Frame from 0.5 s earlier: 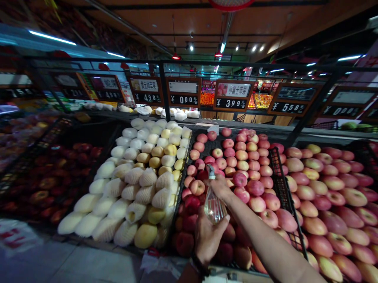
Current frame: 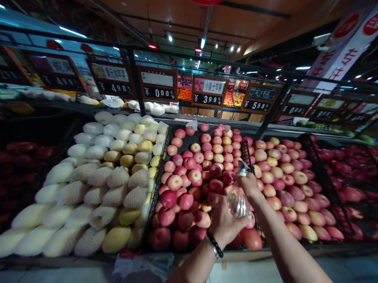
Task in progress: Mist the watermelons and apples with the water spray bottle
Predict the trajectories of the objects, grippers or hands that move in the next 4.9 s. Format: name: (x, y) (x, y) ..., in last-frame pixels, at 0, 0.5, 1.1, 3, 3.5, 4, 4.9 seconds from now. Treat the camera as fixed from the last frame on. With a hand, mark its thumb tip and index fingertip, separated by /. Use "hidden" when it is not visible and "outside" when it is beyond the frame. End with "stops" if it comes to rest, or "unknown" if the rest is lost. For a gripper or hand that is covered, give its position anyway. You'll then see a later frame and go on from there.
clear ribbed spray bottle: (238, 197) (236, 212) (177, 221) (204, 270) outside (179, 266) outside
right hand: (233, 175)/(236, 177) (228, 186)/(232, 189) (168, 200)/(170, 199) (193, 240)/(194, 240) (249, 240)/(253, 244) unknown

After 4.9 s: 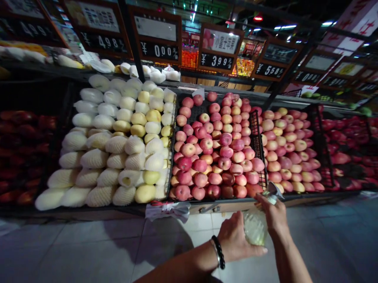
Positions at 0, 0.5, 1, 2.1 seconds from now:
clear ribbed spray bottle: (258, 221) (232, 222) (186, 239) (233, 227)
left hand: (269, 259)/(247, 222) (240, 252)/(225, 227) (199, 259)/(188, 242) (238, 260)/(226, 227)
right hand: (256, 193)/(257, 197) (230, 195)/(231, 201) (177, 211)/(180, 213) (231, 199)/(233, 205)

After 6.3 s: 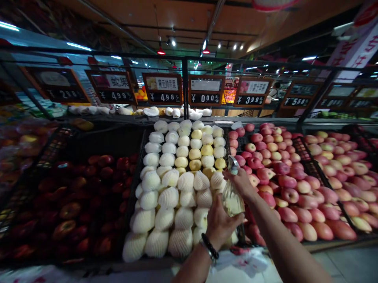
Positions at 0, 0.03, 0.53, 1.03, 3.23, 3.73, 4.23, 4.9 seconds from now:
clear ribbed spray bottle: (233, 193) (234, 198) (246, 263) outside (204, 180) (183, 198) (140, 208) (148, 233)
left hand: (243, 215)/(226, 195) (245, 220)/(228, 200) outside/(238, 260) outside unknown
right hand: (224, 173)/(227, 176) (226, 177)/(229, 181) (234, 229)/(237, 232) (236, 272)/(238, 274) (200, 158)/(206, 162) (179, 175)/(185, 179) (134, 185)/(140, 187) (141, 204)/(147, 209)

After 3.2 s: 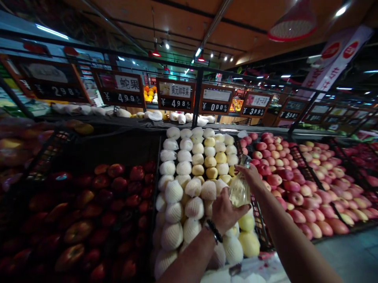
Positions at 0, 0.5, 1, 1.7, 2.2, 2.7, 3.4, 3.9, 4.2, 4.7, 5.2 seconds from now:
clear ribbed spray bottle: (240, 187) (225, 207) (180, 220) (193, 246) (258, 266) (254, 280) outside outside outside outside outside
right hand: (235, 166)/(238, 169) (218, 183)/(220, 186) (170, 196)/(175, 198) (184, 216)/(188, 220) (251, 227)/(250, 226) (244, 238)/(243, 238) (164, 264)/(167, 265) (227, 251)/(230, 254) (263, 254)/(261, 254) (221, 268)/(223, 272) outside/(211, 282)

